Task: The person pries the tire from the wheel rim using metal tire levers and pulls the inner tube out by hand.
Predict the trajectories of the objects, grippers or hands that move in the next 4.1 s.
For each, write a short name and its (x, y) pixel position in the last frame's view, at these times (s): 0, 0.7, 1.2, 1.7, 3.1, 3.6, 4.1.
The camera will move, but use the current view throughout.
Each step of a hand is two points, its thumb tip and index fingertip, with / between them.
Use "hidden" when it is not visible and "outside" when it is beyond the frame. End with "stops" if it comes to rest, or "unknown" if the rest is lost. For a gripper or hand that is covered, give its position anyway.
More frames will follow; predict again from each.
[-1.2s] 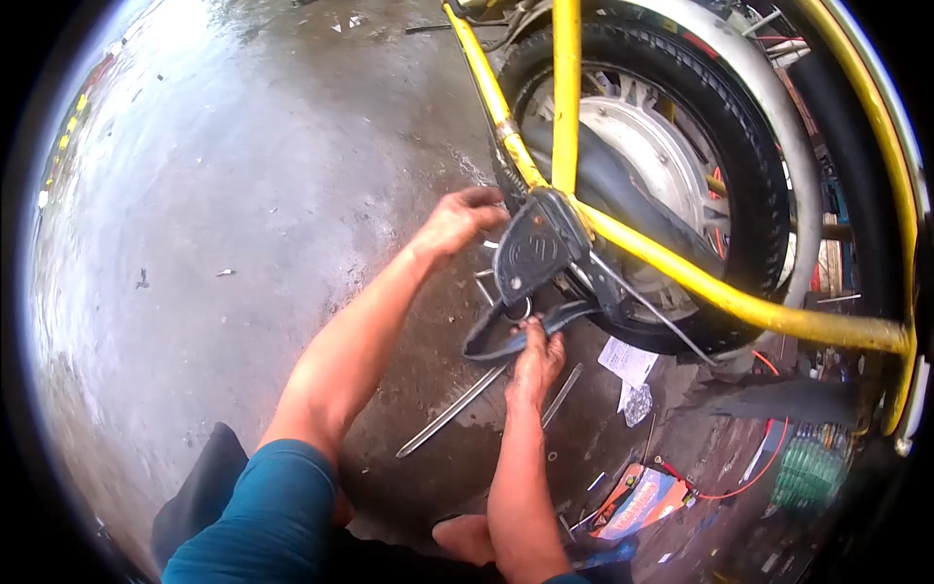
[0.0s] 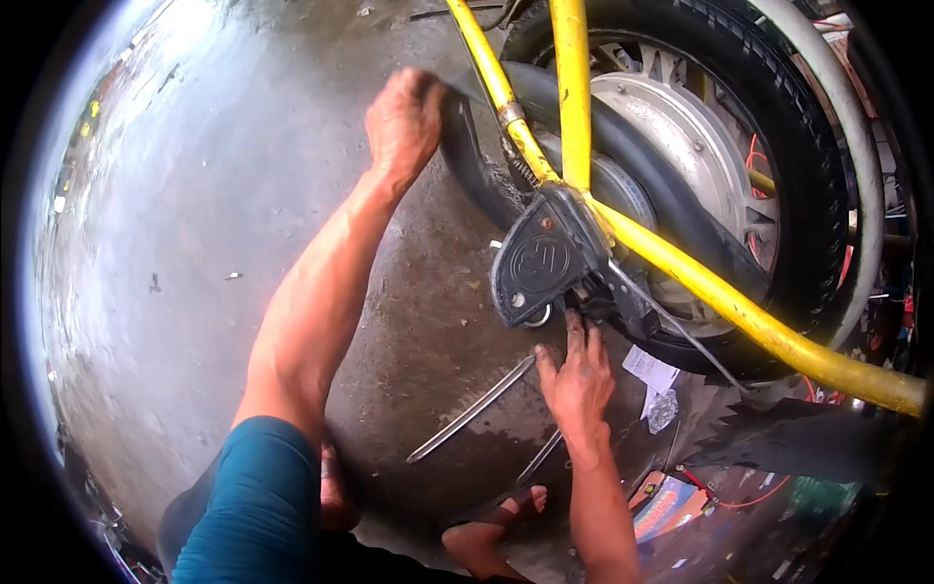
black rubber inner tube: (613, 146) (637, 128) (640, 155) (636, 160) (683, 236) (680, 244) (683, 251)
black scooter tire: (803, 168) (803, 168) (803, 206) (781, 194) (799, 245) stops
left hand: (434, 92)/(428, 70) (577, 30)/(583, 7) (537, 358)/(544, 331) (569, 327)/(582, 294) (574, 294)/(545, 271) (558, 290)/(540, 277) (551, 323)/(542, 310)
right hand: (546, 351)/(576, 313) (574, 340)/(601, 337) (662, 322)/(689, 330) (563, 288)/(584, 282) (620, 324)/(658, 311) stops

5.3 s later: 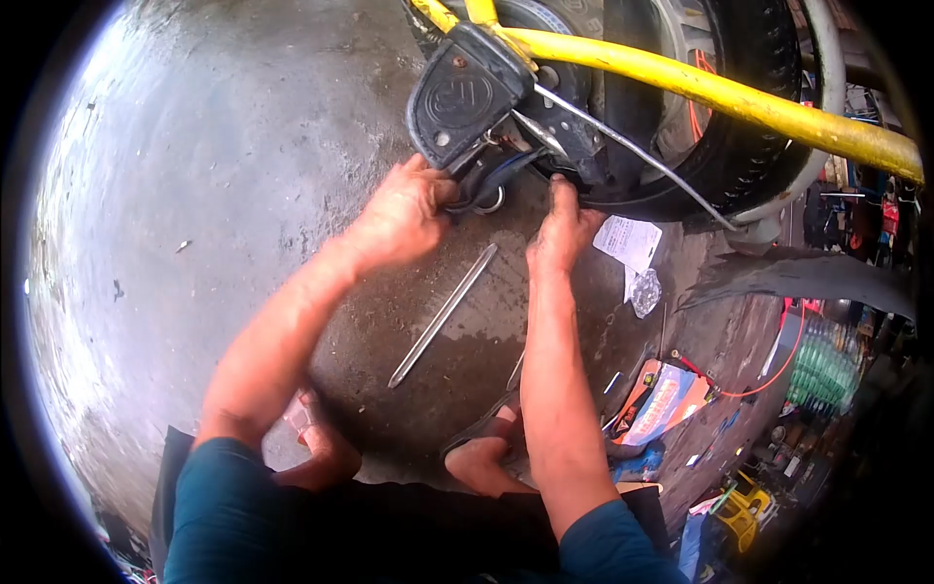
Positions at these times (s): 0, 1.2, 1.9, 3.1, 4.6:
black rubber inner tube: (630, 109) (621, 108) (456, 169) (452, 177) (438, 185)
black scooter tire: (752, 80) (744, 69) (757, 120) (726, 166) (732, 165)
left hand: (437, 213)/(455, 204) (605, 201)/(588, 176) (590, 204)/(587, 175) (542, 197)/(552, 166) (532, 175)/(544, 146)
right hand: (561, 178)/(596, 165) (544, 207)/(565, 197) (534, 192)/(518, 173) (576, 172)/(615, 183) (542, 159)/(556, 148)

